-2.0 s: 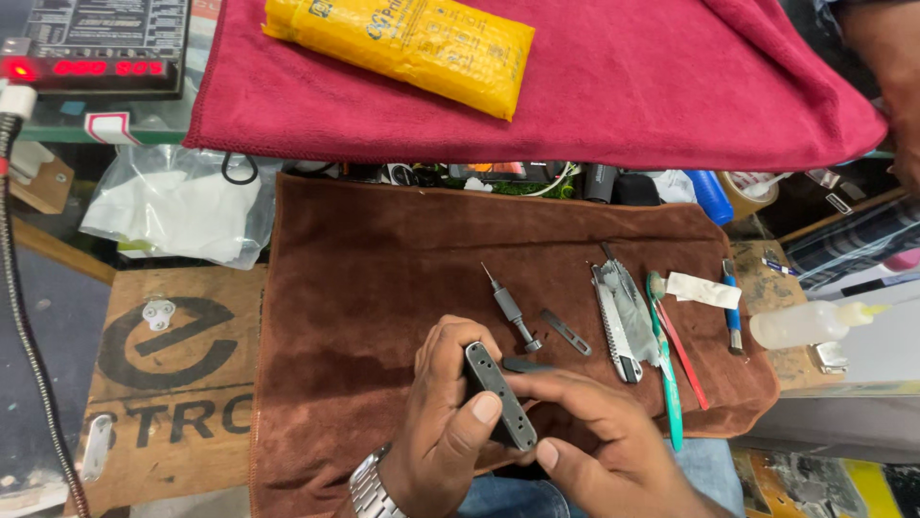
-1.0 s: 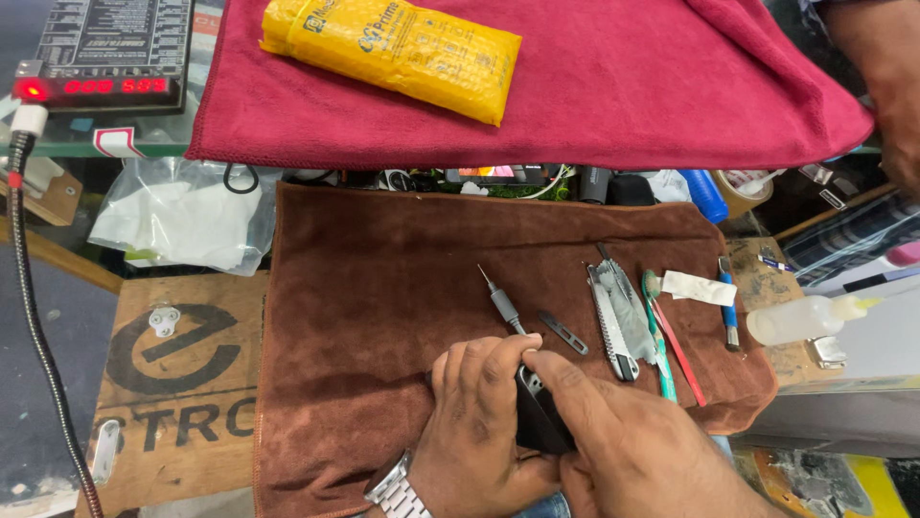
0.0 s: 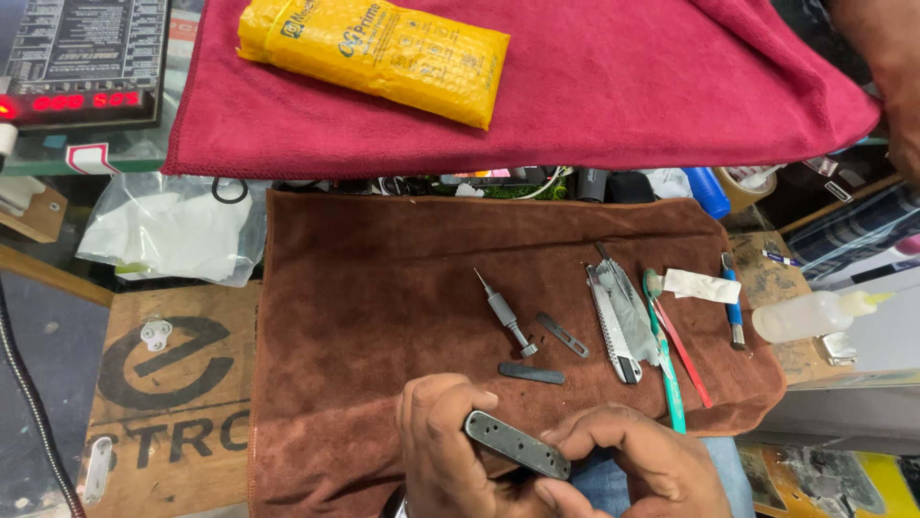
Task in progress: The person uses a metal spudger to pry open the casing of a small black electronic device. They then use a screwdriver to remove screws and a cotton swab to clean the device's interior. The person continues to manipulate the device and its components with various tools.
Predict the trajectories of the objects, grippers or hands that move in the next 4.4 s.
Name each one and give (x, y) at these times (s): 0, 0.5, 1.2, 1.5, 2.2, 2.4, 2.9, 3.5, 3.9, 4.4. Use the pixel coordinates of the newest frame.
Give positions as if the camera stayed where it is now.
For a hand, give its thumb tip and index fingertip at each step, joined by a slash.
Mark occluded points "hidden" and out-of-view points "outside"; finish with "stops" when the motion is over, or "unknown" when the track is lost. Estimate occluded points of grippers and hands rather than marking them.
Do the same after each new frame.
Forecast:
small black electronic device: (510, 450) (503, 436) (555, 458) (575, 481) (578, 488) (564, 482) (564, 444) (542, 449) (536, 443) (548, 467)
dark end cap with holes: (517, 445) (463, 394) hidden hidden hidden hidden hidden hidden hidden hidden
left hand: (559, 447)/(484, 393) (524, 429)/(470, 362) (559, 443)/(512, 407) (578, 487)/(515, 433) (579, 475)/(526, 440) (564, 464)/(508, 426) (510, 396)/(529, 379) (488, 417)/(510, 398) (547, 428)/(533, 423) (574, 447)/(554, 434)
right hand: (547, 493)/(560, 452) (510, 492)/(492, 396) (582, 506)/(536, 438) outside/(548, 470) outside/(555, 479) outside/(554, 477) (580, 501)/(546, 427) (552, 495)/(507, 413) (545, 459)/(540, 409) unknown

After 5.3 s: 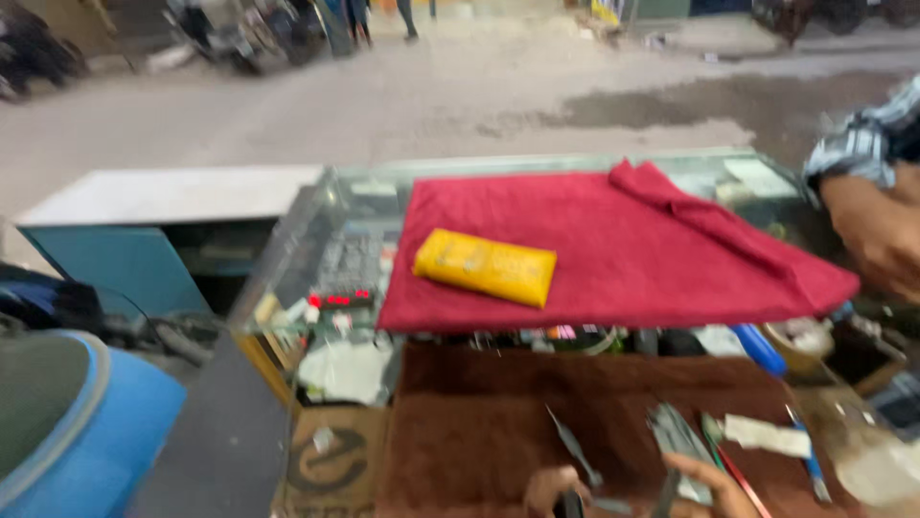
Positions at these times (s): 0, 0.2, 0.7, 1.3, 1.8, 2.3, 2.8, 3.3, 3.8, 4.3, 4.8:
small black electronic device: (569, 505) (535, 451) (546, 452) (545, 457) (551, 458) (552, 464) (553, 454) (577, 477) (584, 479) (576, 480) (550, 463)
dark end cap with holes: (667, 494) (611, 451) (584, 464) (576, 468) (576, 471) (569, 466) (583, 455) (595, 475) (599, 479) (590, 478) (562, 459)
left hand: (580, 489)/(545, 426) (568, 489)/(542, 398) (572, 485)/(570, 387) (567, 494)/(568, 396) (573, 496)/(572, 399) (576, 506)/(574, 402) (581, 517)/(562, 385) outside/(587, 402) outside/(583, 413) (613, 513)/(576, 423) (582, 480)/(559, 427)
right hand: (655, 497)/(657, 455) (632, 464)/(634, 414) (600, 475)/(607, 420) (593, 473)/(590, 424) (590, 475)/(589, 428) (585, 471)/(579, 414) (592, 467)/(584, 415) (627, 442)/(610, 438) (620, 444)/(592, 423) (603, 447)/(587, 431) (596, 426)/(575, 431)

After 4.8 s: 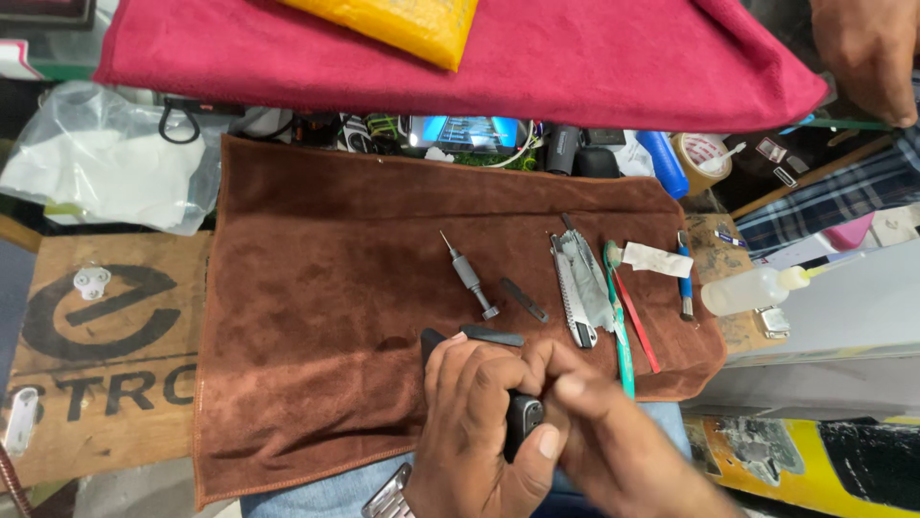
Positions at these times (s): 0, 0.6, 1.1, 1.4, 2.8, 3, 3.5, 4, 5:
small black electronic device: (519, 423) (525, 425) (518, 425) (520, 412) (519, 407) (519, 406) (512, 405) (506, 405) (504, 405)
dark end cap with holes: (532, 417) (540, 424) (530, 426) (534, 411) (535, 405) (533, 404) (525, 404) stops
metal spudger: (568, 223) (566, 217) (690, 240) (646, 304) (602, 365) (599, 364) stops
left hand: (553, 438)/(527, 385) (564, 464)/(528, 364) (565, 463)/(533, 367) (561, 460)/(529, 350) (559, 449)/(537, 347) (554, 451)/(539, 349) (553, 459)/(523, 347) (547, 452)/(516, 351) (546, 455)/(516, 349)
right hand: (565, 382)/(543, 387) (561, 224)/(577, 222) (676, 263)/(683, 261) (619, 308)/(609, 309) (593, 359)/(585, 357) (591, 356)/(581, 358) (588, 361)/(573, 366) (583, 360)/(566, 372) (582, 361)/(558, 376)

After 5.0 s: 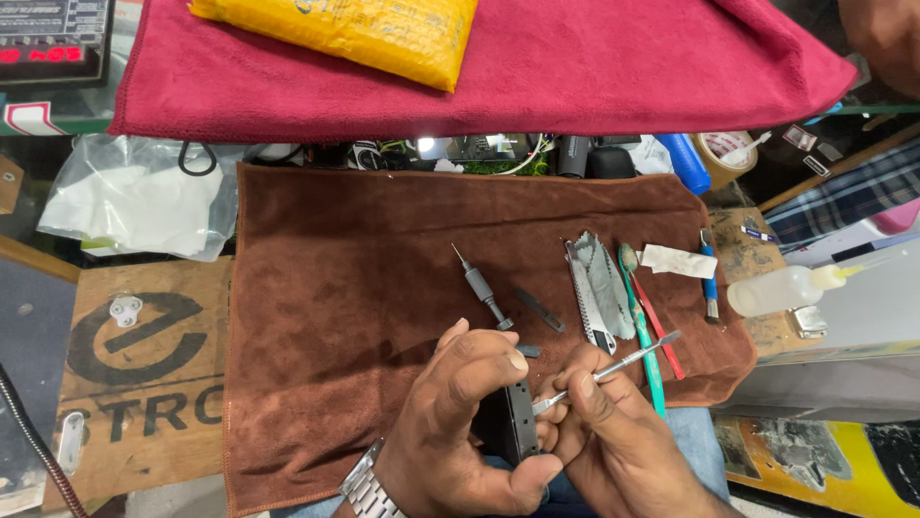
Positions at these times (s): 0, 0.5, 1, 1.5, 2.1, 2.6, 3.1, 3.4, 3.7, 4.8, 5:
small black electronic device: (506, 423) (508, 420) (529, 430) (531, 433) (527, 434) (528, 431) (503, 406) (515, 412) (523, 421) stops
dark end cap with holes: (523, 419) (522, 418) (547, 429) (551, 431) (546, 432) (545, 429) (519, 400) (534, 407) (540, 417) stops
metal spudger: (598, 376) (590, 381) (609, 389) (535, 442) (535, 444) (533, 434) (559, 404) (572, 407) (572, 413) (564, 417) (561, 409)
left hand: (552, 473)/(514, 366) (550, 477)/(514, 364) (567, 472)/(536, 381) (567, 480)/(537, 383) (565, 483)/(515, 391) (561, 475)/(519, 386) (534, 456)/(488, 367) (549, 462)/(499, 375) (555, 470)/(510, 375) (554, 469)/(508, 376) (563, 465)/(523, 381)
right hand: (590, 372)/(566, 388) (580, 382)/(559, 392) (606, 452)/(624, 438) (562, 409)/(552, 394) (548, 407)/(545, 389) (545, 399)/(566, 398) (520, 364)/(530, 406) (536, 369)/(537, 377) (540, 384)/(548, 375) (542, 372)/(532, 374) (543, 366)/(532, 372)

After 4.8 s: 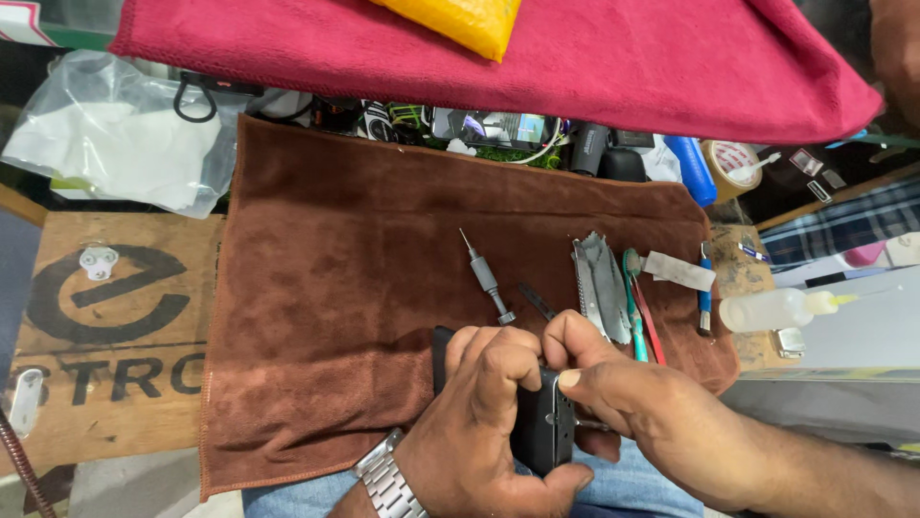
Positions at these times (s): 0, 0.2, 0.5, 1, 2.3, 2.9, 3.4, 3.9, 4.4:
small black electronic device: (542, 423) (549, 420) (529, 412) (528, 422) (530, 444) (527, 432) (519, 424) (526, 423) (512, 413)
dark end cap with holes: (563, 423) (569, 417) (544, 405) (545, 417) (547, 438) (538, 430) (531, 422) (545, 420) (525, 409)
metal spudger: (589, 424) (591, 417) (595, 420) (533, 407) (540, 443) (665, 341) (606, 389) (580, 381) (556, 373)
left hand: (571, 477)/(537, 377) (586, 475)/(555, 385) (562, 450)/(532, 364) (561, 470)/(538, 371) (570, 493)/(544, 403) (554, 470)/(536, 386) (548, 474)/(514, 357) (552, 451)/(530, 376) (535, 443)/(522, 370)
right hand: (569, 377)/(555, 377) (572, 370)/(555, 375) (553, 353)/(548, 371) (562, 415)/(573, 419) (553, 456)/(553, 423) (551, 430)/(564, 420) (565, 424)/(552, 355) (563, 416)/(534, 372) (538, 409)/(524, 370)

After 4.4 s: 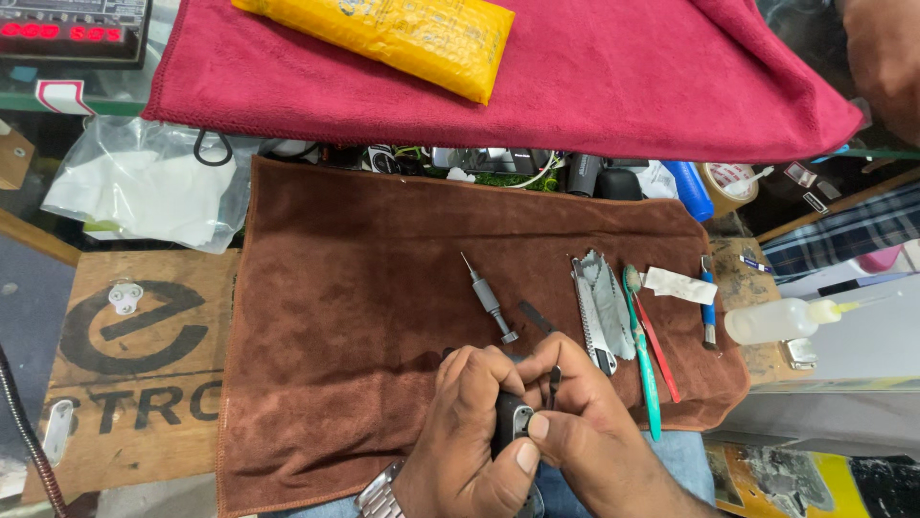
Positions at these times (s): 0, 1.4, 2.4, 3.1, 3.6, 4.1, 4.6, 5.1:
small black electronic device: (510, 426) (499, 416) (500, 411) (485, 389) (452, 454) (463, 410) (471, 422) (479, 420)
dark end cap with holes: (523, 422) (510, 419) (510, 410) (486, 387) (455, 458) (468, 411) (478, 426) (487, 424)
metal spudger: (553, 386) (534, 418) (542, 395) (613, 370) (548, 372) stops
gray precision screwdriver: (487, 296) (487, 296) (487, 296) (487, 296) (487, 296) (488, 294) (556, 289) (783, 365)
left hand: (531, 455)/(519, 384) (513, 435)/(509, 367) (520, 467)/(498, 366) (504, 422)/(479, 360) (460, 405)/(459, 419) (493, 441)/(474, 391) (495, 436)/(466, 408) (505, 435)/(473, 405)
right hand: (536, 421)/(523, 384) (532, 449)/(507, 371) (534, 472)/(506, 371) (609, 326)/(587, 325) (604, 321)/(605, 312) (506, 317)/(514, 275) (572, 286)/(558, 256) (571, 377)/(581, 341)

